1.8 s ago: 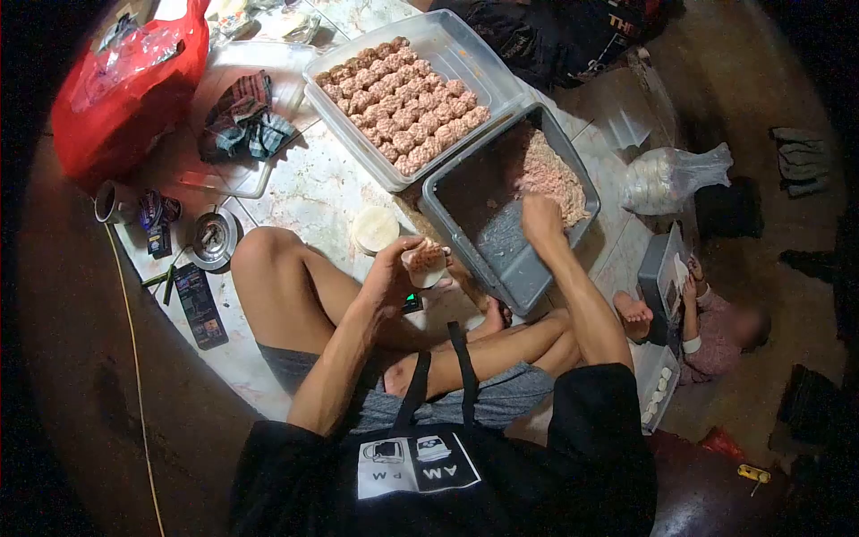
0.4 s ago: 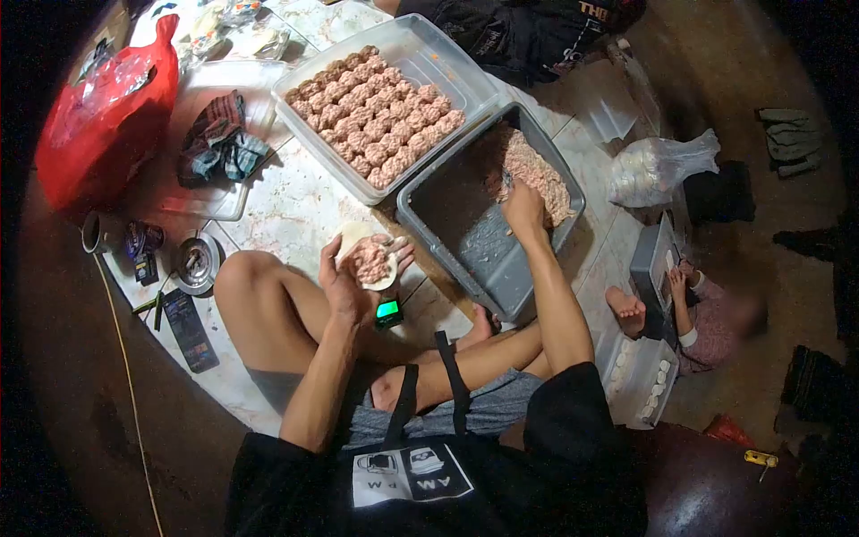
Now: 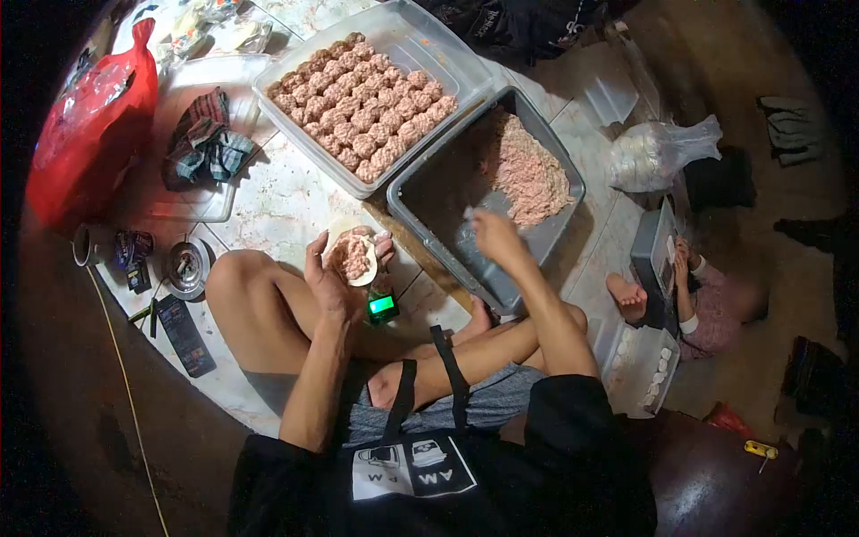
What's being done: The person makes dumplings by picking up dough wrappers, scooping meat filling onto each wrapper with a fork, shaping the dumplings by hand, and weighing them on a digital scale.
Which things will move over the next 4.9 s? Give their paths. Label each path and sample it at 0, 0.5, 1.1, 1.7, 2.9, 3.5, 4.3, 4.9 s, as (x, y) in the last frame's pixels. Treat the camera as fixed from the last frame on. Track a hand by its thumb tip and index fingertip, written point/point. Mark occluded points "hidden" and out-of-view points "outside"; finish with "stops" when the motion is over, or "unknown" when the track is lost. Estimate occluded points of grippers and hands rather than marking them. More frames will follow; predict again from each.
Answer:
metal fork with blue handle: (474, 217) (495, 187) (461, 240) (386, 290) hidden (439, 302) (458, 323) (457, 319)
open-topped meat dumpling: (353, 259) (352, 259) (354, 261) (358, 266) (397, 285) (384, 276) (395, 282) (404, 286)
left hand: (320, 234)/(364, 228) (317, 234)/(362, 226) (318, 235)/(365, 224) (300, 240)/(374, 239) (413, 288)/(395, 278) (437, 315)/(404, 266) (435, 295)/(410, 280) (428, 295)/(412, 278)
right hand: (475, 228)/(473, 217) (497, 195)/(495, 187) (462, 247)/(464, 261) (402, 298)/(410, 302) (425, 304)/(419, 296) (452, 317)/(448, 311) (454, 313)/(453, 315) (464, 320)/(466, 319)

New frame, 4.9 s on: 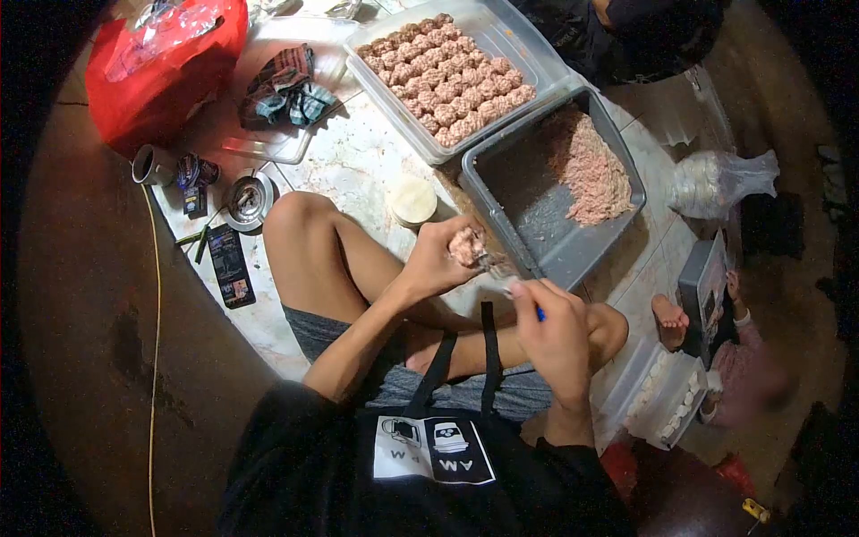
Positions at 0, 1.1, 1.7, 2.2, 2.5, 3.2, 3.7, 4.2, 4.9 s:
metal fork with blue handle: (514, 282) (501, 277) (497, 284) (498, 279) (507, 285) (549, 214) (535, 220) stops
open-topped meat dumpling: (466, 247) (468, 260) (476, 258) (472, 258) (469, 253) (395, 209) (397, 228) (417, 227) (468, 207)
open-topped meat dumpling: (437, 249) (437, 249) (437, 249) (437, 249) (437, 249) (437, 249) (450, 236) (534, 87) (534, 87)
left hand: (487, 261)/(475, 241) (485, 273)/(474, 258) (489, 258)/(468, 254) (483, 264)/(475, 250) (501, 267)/(477, 258) (437, 201)/(420, 217) (436, 213)/(418, 227) (452, 215)/(433, 223) (448, 225)/(436, 171)
right hand: (520, 285)/(521, 286) (507, 284)/(508, 285) (513, 287)/(516, 295) (520, 276)/(525, 286) (522, 288)/(521, 286) (553, 220)/(552, 212) (454, 247)/(451, 235) (514, 55)/(537, 68) (455, 232)/(439, 194)

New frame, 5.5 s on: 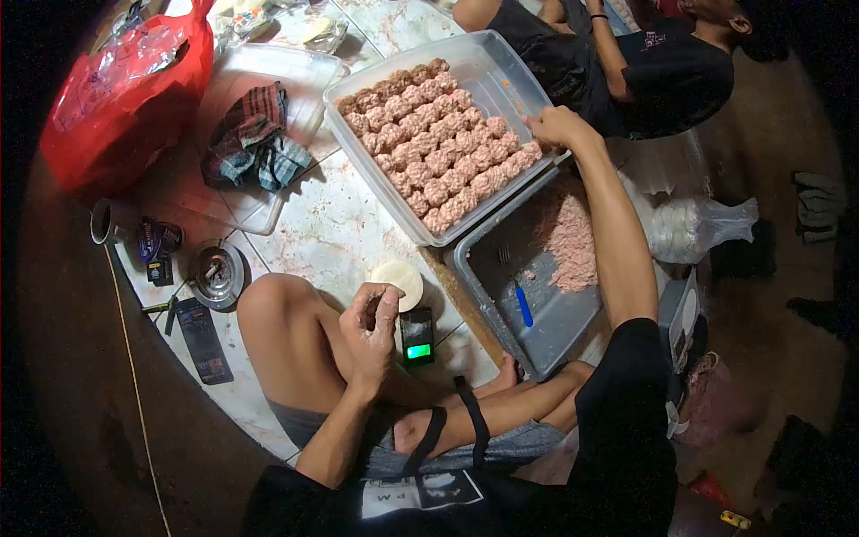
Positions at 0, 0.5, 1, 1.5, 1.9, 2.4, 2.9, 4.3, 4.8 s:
metal fork with blue handle: (518, 293) (520, 290) hidden hidden hidden (554, 326) (544, 355) (496, 374) (512, 359)
round wrapper made into a meat dumpling: hidden hidden hidden (400, 283) (360, 291) (440, 328) (422, 323) (446, 342) (458, 358)
left hand: (397, 294)/(397, 292) (408, 302)/(408, 287) (404, 299)/(411, 287) (406, 299)/(409, 289) (335, 275)/(355, 259) (434, 300)/(445, 301) (450, 312)/(444, 313) (407, 301)/(464, 323) (437, 320)/(473, 311)
right hand: (522, 120)/(540, 130) (520, 286)/(532, 285) (559, 300)/(560, 301) (568, 310)/(568, 311) (571, 299)/(570, 300) (563, 342)/(563, 329) (563, 371)/(557, 367) (502, 392)/(501, 378) (501, 371)/(512, 356)

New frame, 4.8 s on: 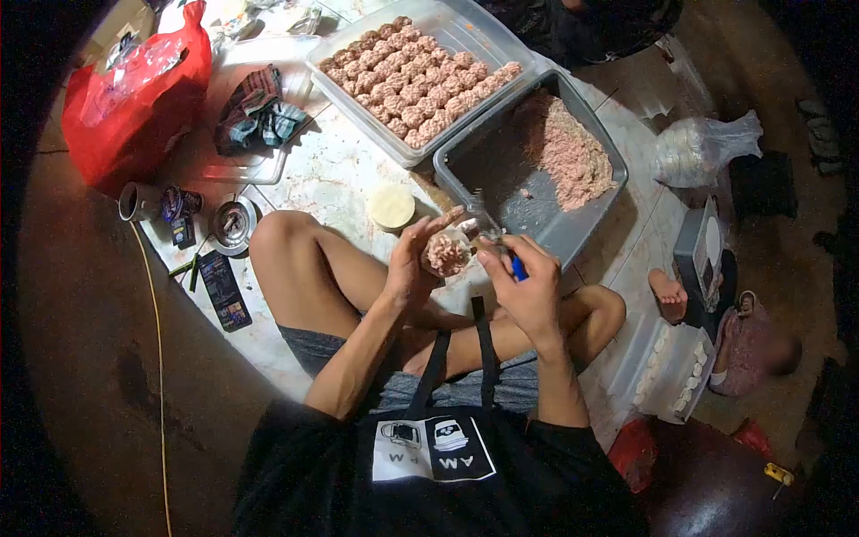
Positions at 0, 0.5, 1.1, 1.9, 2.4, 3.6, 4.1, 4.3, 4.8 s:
metal fork with blue handle: (502, 250) (447, 251) (489, 222) (491, 255) hidden (478, 267) (488, 263) (514, 250) (568, 213)
round wrapper made into a meat dumpling: (447, 254) (435, 254) (444, 255) (411, 228) (447, 257) (448, 240) (448, 238) (439, 243) (423, 248)
left hand: (419, 213)/(458, 209) (429, 234)/(445, 237) (460, 259)/(445, 226) (469, 247)/(434, 217) (473, 271)/(463, 243) (466, 246)/(451, 243) (471, 254)/(451, 242) (475, 254)/(464, 234) (459, 259)/(439, 251)
right hand: (486, 254)/(497, 240) (458, 264)/(448, 246) (483, 226)/(486, 225) (500, 275)/(494, 264) (482, 288)/(479, 279) (492, 270)/(504, 280) (511, 275)/(510, 273) (536, 258)/(532, 256) (577, 215)/(574, 221)

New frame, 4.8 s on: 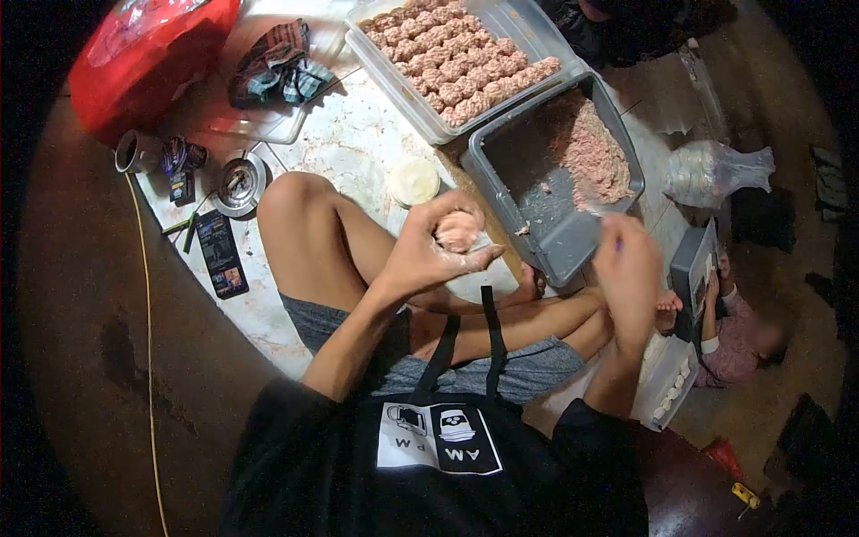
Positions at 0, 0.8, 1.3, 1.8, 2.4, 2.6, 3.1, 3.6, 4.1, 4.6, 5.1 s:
metal fork with blue handle: (604, 219) (544, 220) (534, 224) (572, 202) (566, 216) (563, 221) (556, 236) (528, 245) (504, 243) (524, 238) (555, 224)
round wrapper made into a meat dumpling: (458, 232) (482, 232) (448, 227) hidden hidden hidden hidden hidden hidden hidden hidden
round wrapper made into a meat dumpling: hidden hidden (419, 177) (490, 205) (490, 207) (493, 208) (488, 208) (487, 211) (463, 216) (461, 216) (490, 232)
left hand: (497, 249)/(476, 237) (448, 178)/(429, 159) (425, 177)/(424, 170) (489, 184)/(501, 180) (488, 187)/(501, 186) (487, 190)/(502, 189) (482, 189)/(499, 190) (502, 202)/(507, 195) (417, 170)/(483, 194) (428, 167)/(484, 191) (504, 241)/(497, 217)
right hand: (611, 222)/(606, 227) (475, 243)/(475, 215) (527, 205)/(544, 206) (571, 210)/(572, 213) (580, 203)/(582, 208) (588, 201)/(587, 205) (560, 243)/(555, 232) (521, 246)/(517, 227) (515, 257)/(512, 245) (523, 244)/(529, 230) (541, 216)/(532, 226)

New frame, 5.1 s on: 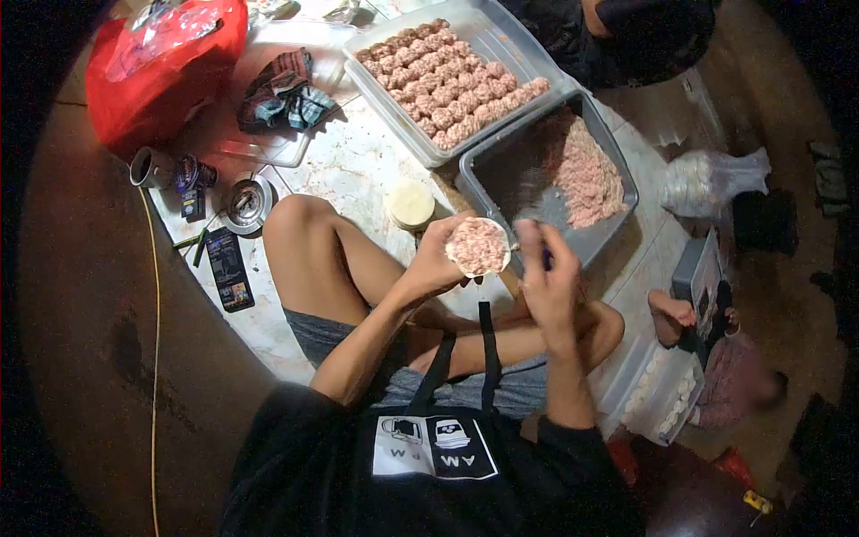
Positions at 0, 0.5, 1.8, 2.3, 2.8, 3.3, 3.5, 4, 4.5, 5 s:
metal fork with blue handle: (536, 235) (526, 258) (521, 301) (505, 277) (621, 197) (619, 200) (499, 279) (511, 284) (571, 279) (610, 218)
round wrapper made into a meat dumpling: (478, 247) (454, 231) (461, 243) (462, 253) (462, 251) (450, 243) (469, 260) (470, 258) (400, 220) (390, 218)
left hand: (491, 255)/(485, 232) (483, 245)/(469, 226) (499, 265)/(477, 246) (468, 264)/(462, 251) (495, 264)/(478, 252) (486, 256)/(470, 253) (487, 272)/(477, 266) (487, 270)/(472, 260) (448, 219)/(423, 212) (433, 210)/(413, 227)
right hand: (524, 229)/(518, 240) (535, 277)/(526, 265) (517, 298)/(509, 290) (513, 283)/(519, 289) (621, 193)/(623, 182) (620, 201)/(624, 198) (516, 293)/(513, 281) (522, 287)/(520, 280) (565, 274)/(568, 269) (604, 235)/(605, 232)

